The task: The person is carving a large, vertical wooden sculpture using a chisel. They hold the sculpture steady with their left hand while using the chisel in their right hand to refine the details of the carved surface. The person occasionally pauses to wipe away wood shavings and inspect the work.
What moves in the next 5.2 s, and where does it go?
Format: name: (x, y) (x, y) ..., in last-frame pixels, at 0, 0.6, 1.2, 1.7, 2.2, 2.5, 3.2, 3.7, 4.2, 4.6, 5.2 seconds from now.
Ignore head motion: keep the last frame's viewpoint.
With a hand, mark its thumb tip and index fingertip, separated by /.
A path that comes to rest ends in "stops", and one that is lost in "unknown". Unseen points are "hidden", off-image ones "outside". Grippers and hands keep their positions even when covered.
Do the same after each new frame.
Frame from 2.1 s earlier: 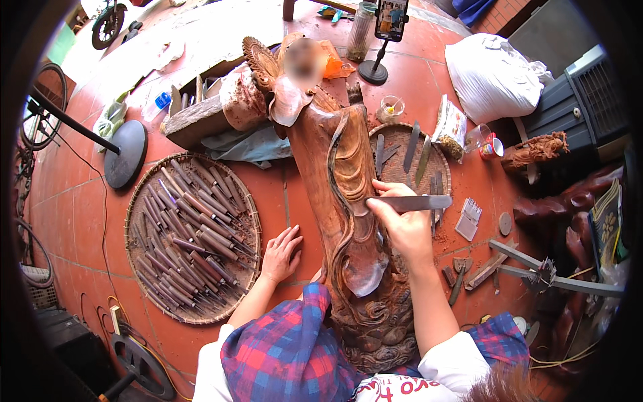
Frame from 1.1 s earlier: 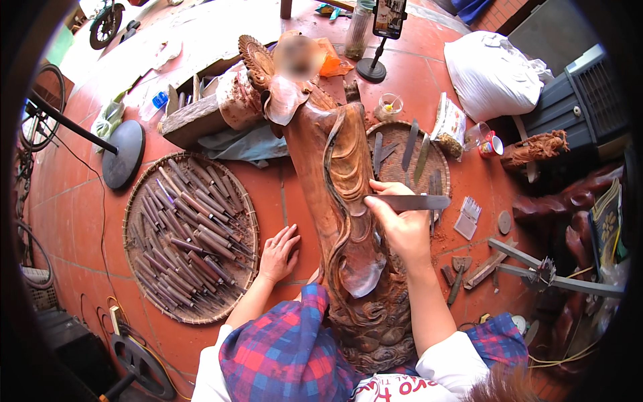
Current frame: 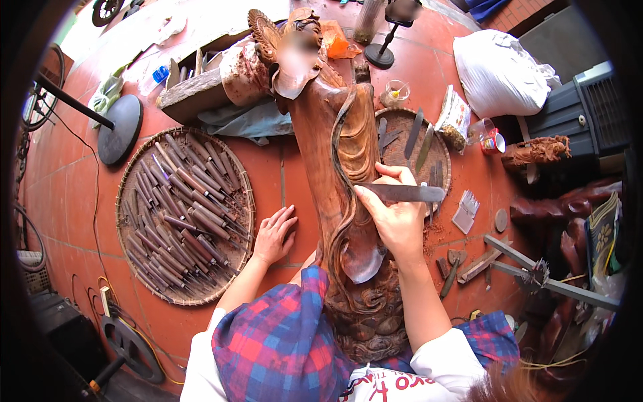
flat metal scraper blade: (400, 192) (410, 189) (417, 189) (407, 191) (416, 185) (417, 182) (417, 182) (407, 185) (436, 189) (418, 199) (401, 190)
right hand: (363, 186)/(378, 171) (369, 184)/(380, 175) (372, 184)/(383, 176) (367, 187)/(378, 173) (377, 180)/(380, 170) (375, 180)/(381, 173) (377, 179)/(381, 169) (370, 182)/(378, 176) (400, 179)/(403, 180) (389, 181)/(394, 174) (386, 174)/(389, 170)

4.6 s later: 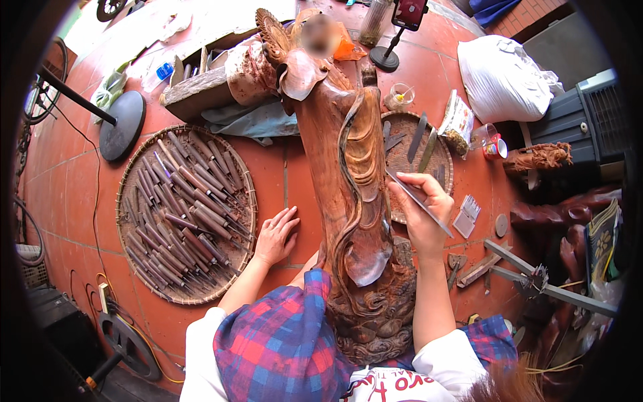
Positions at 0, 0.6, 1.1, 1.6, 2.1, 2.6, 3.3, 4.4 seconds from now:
flat metal scraper blade: (420, 204) (403, 195) (415, 190) (402, 193) (406, 202) (407, 217) (405, 212) (405, 218)
left hand: (294, 237)/(296, 221) (293, 237)/(297, 220) (293, 237)/(296, 221) (293, 237)/(296, 221) (294, 236)/(297, 220) (280, 201)/(284, 188) (372, 211)/(387, 171) (351, 206)/(382, 184)
right hand: (392, 186)/(397, 179) (389, 178)/(392, 175) (389, 178)/(397, 179) (387, 177)/(395, 181) (386, 177)/(396, 179) (391, 207)/(391, 192) (393, 201)/(394, 182) (393, 205)/(395, 194)

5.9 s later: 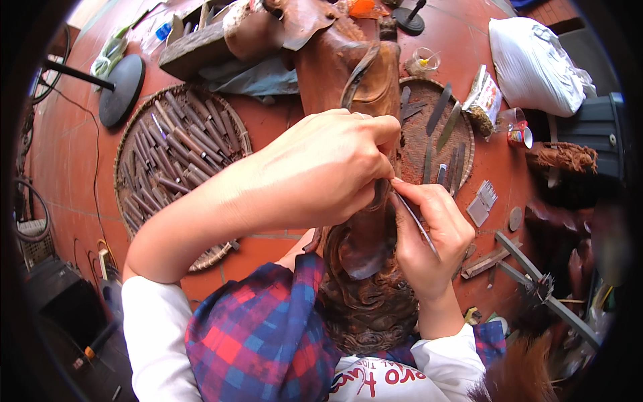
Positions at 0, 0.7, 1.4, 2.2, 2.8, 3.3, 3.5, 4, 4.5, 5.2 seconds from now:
flat metal scraper blade: (413, 216) (372, 188) (381, 168) (381, 168) (382, 170) (384, 165) (373, 178) (374, 179) (442, 218) (505, 259)
left hand: (360, 186)/(385, 172) (352, 209)/(375, 186) (350, 184)/(369, 166) (352, 184)/(369, 166) (357, 184)/(376, 166) (355, 178)/(375, 162) (352, 186)/(368, 168) (349, 188)/(365, 168) (352, 209)/(374, 183) (278, 270)/(297, 223)
right hand: (395, 202)/(398, 184) (327, 312)/(342, 276) (334, 289)/(343, 258) (334, 295)/(341, 262) (325, 290)/(334, 256) (326, 291)/(334, 256) (322, 294)/(341, 260) (335, 303)/(341, 265) (376, 287)/(389, 231) (487, 261)/(501, 259)

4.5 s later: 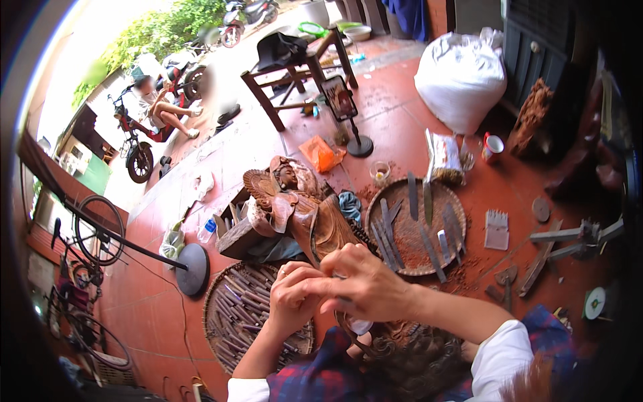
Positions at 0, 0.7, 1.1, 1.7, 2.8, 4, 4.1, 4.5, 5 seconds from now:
flat metal scraper blade: (394, 276) (472, 269) (476, 257) (489, 268) (395, 242) (384, 246) (385, 234) (385, 241) (383, 232)
left hand: (329, 293)/(329, 277) (318, 344)/(323, 316) (303, 369)/(318, 336) (297, 366)/(315, 338) (303, 250)/(305, 239) (352, 290)/(327, 250) (352, 290)/(326, 250) (352, 290)/(326, 250) (361, 299)/(322, 249)
right hand: (320, 311)/(305, 286) (459, 281)/(470, 272) (461, 259)/(470, 255) (475, 273)/(464, 273) (365, 252)/(373, 252) (363, 259)/(366, 254) (364, 254)/(366, 248) (363, 259)/(366, 250) (363, 253)/(366, 248)

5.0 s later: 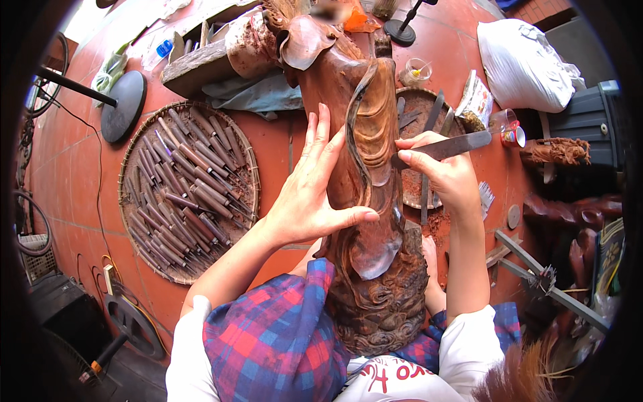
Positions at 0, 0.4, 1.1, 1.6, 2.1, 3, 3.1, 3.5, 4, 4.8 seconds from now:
flat metal scraper blade: (441, 150) (435, 163) (437, 156) (434, 165) (440, 160) (441, 167) (429, 179) (430, 171) (423, 181) (438, 170)
right hand: (399, 160)/(402, 153) (397, 165)/(399, 158) (396, 165)/(401, 160) (396, 167)/(402, 165) (396, 167)/(398, 164) (395, 165)/(399, 165) (389, 170)/(394, 169) (391, 166)/(396, 171) (387, 170)/(391, 172) (396, 163)/(397, 165)

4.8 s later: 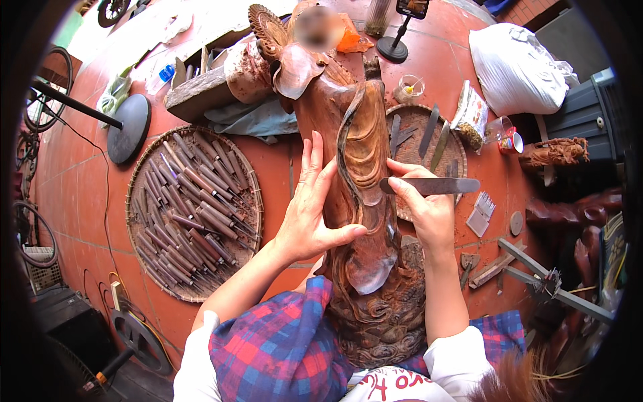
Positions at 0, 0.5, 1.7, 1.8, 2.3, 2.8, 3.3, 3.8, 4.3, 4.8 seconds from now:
flat metal scraper blade: (429, 186) (417, 190) (410, 186) (422, 178) (417, 191) (426, 189) (430, 167) (414, 184) (438, 224) (420, 203)
right hand: (387, 182)/(389, 184) (381, 186)/(383, 185) (379, 186)/(383, 181) (384, 179)/(385, 174) (382, 184)/(386, 186) (383, 182)/(387, 180) (390, 178)/(392, 171) (379, 185)/(387, 181) (408, 188)/(414, 204) (384, 187)/(383, 188)

